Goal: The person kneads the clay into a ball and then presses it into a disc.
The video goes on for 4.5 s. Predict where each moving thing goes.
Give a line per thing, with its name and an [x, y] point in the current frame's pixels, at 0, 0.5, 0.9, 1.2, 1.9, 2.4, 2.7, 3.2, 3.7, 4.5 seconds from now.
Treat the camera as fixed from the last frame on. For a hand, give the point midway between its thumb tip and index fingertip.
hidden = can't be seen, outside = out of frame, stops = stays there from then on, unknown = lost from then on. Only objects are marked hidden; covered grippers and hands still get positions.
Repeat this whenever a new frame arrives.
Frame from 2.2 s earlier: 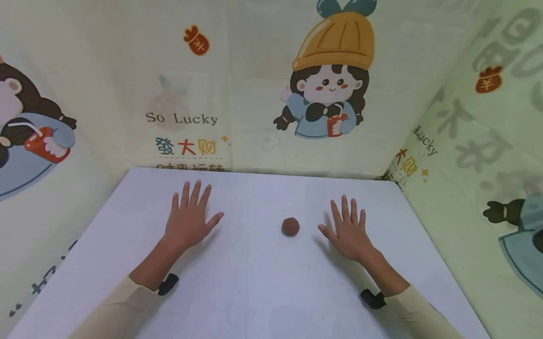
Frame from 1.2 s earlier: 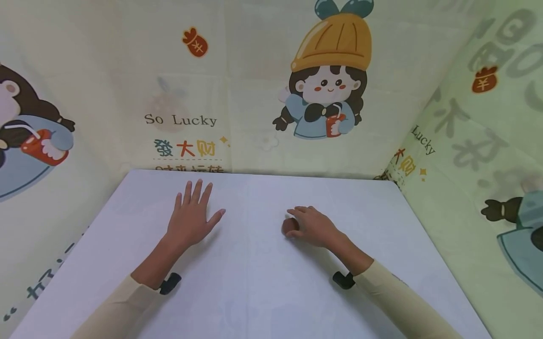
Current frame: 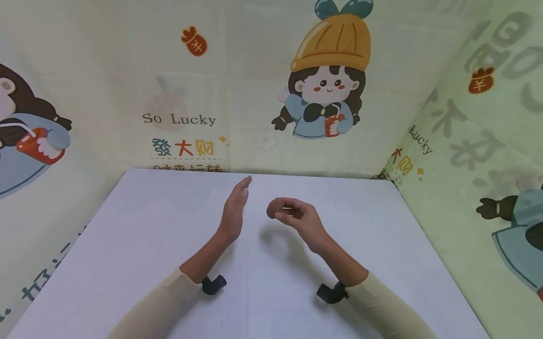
brown clay ball: [275, 209] [268, 211] [267, 214] [266, 214] [277, 223] [272, 223] [269, 223] [265, 223] [271, 224] [285, 222]
left hand: [247, 183] [262, 184] [266, 186] [266, 184] [277, 191] [263, 181] [258, 177] [253, 174] [265, 183] [283, 197]
right hand: [275, 210] [269, 213] [266, 218] [266, 214] [287, 187] [278, 193] [275, 198] [273, 200] [279, 194] [294, 178]

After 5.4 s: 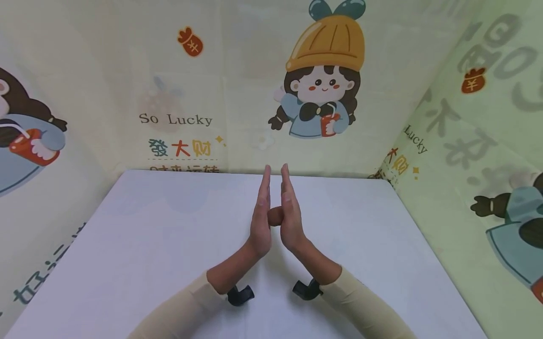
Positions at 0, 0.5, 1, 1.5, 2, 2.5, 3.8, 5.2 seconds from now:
brown clay ball: [276, 216] [265, 214] [263, 213] [265, 213] [273, 217] [280, 217] [280, 218] [267, 217]
left hand: [265, 183] [253, 168] [249, 163] [251, 166] [267, 181] [276, 188] [267, 183] [250, 162]
right hand: [285, 181] [272, 190] [271, 195] [270, 195] [277, 190] [290, 178] [289, 183] [276, 201]

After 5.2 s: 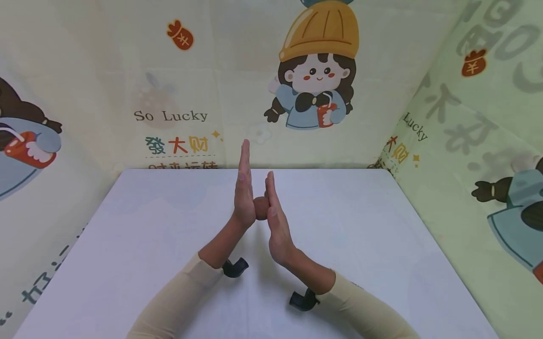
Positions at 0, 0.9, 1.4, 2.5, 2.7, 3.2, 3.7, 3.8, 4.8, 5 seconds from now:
brown clay ball: [261, 208] [272, 209] [278, 206] [279, 207] [277, 207] [268, 207] [260, 204] [260, 204] [277, 203] [279, 203]
left hand: [243, 154] [267, 171] [276, 179] [270, 179] [268, 176] [255, 167] [246, 155] [246, 155] [272, 174] [275, 180]
right hand: [270, 192] [282, 183] [292, 170] [290, 171] [286, 173] [277, 181] [269, 188] [269, 189] [289, 168] [294, 163]

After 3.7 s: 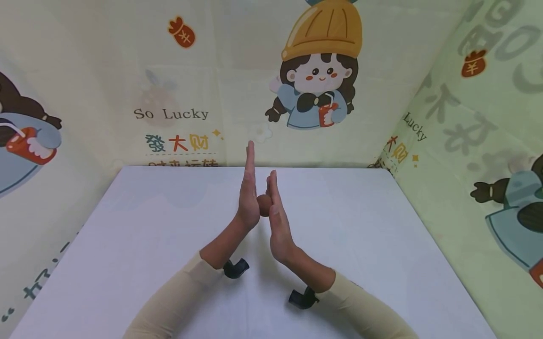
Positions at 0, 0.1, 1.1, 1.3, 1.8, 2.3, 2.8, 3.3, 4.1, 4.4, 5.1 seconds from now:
brown clay ball: [264, 205] [264, 205] [281, 204] [284, 205] [282, 202] [273, 201] [264, 201] [262, 199] [270, 202] [277, 206] [288, 206]
left hand: [250, 156] [250, 156] [276, 175] [279, 181] [274, 177] [263, 163] [248, 150] [249, 147] [267, 163] [274, 173] [283, 185]
right hand: [273, 189] [273, 190] [294, 170] [299, 165] [296, 167] [284, 173] [273, 185] [271, 187] [280, 180] unknown

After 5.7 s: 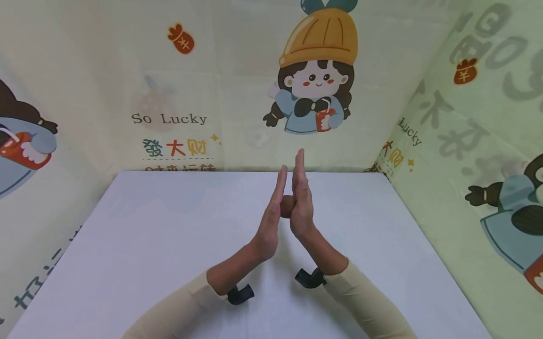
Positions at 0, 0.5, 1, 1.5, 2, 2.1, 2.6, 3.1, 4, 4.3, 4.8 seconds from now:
brown clay ball: [288, 206] [284, 205] [275, 205] [264, 203] [261, 200] [263, 201] [273, 204] [285, 206] [280, 203] [271, 199] [267, 199]
left hand: [281, 186] [277, 184] [266, 175] [249, 156] [246, 153] [249, 155] [269, 170] [282, 183] [271, 173] [259, 158] [250, 147]
right hand: [304, 165] [296, 167] [285, 175] [273, 187] [272, 190] [273, 190] [283, 182] [300, 171] [292, 173] [282, 179] [277, 190]

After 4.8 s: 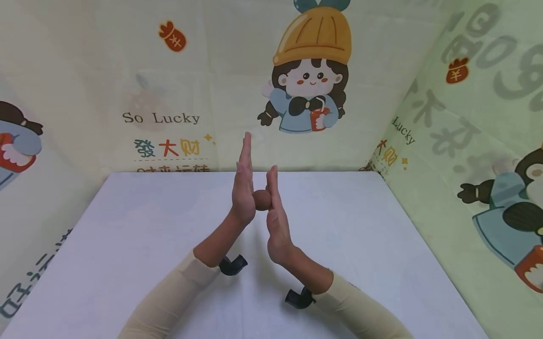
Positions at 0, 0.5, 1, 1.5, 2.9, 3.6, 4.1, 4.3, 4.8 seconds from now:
brown clay ball: [262, 200] [266, 207] [278, 211] [288, 211] [262, 198] [252, 198] [264, 203] [271, 204] [284, 205]
left hand: [244, 147] [257, 160] [276, 180] [282, 191] [247, 151] [233, 142] [259, 158] [269, 169] [281, 183]
right hand: [272, 191] [276, 194] [289, 183] [305, 169] [274, 187] [263, 198] [273, 192] [281, 184] [300, 169]

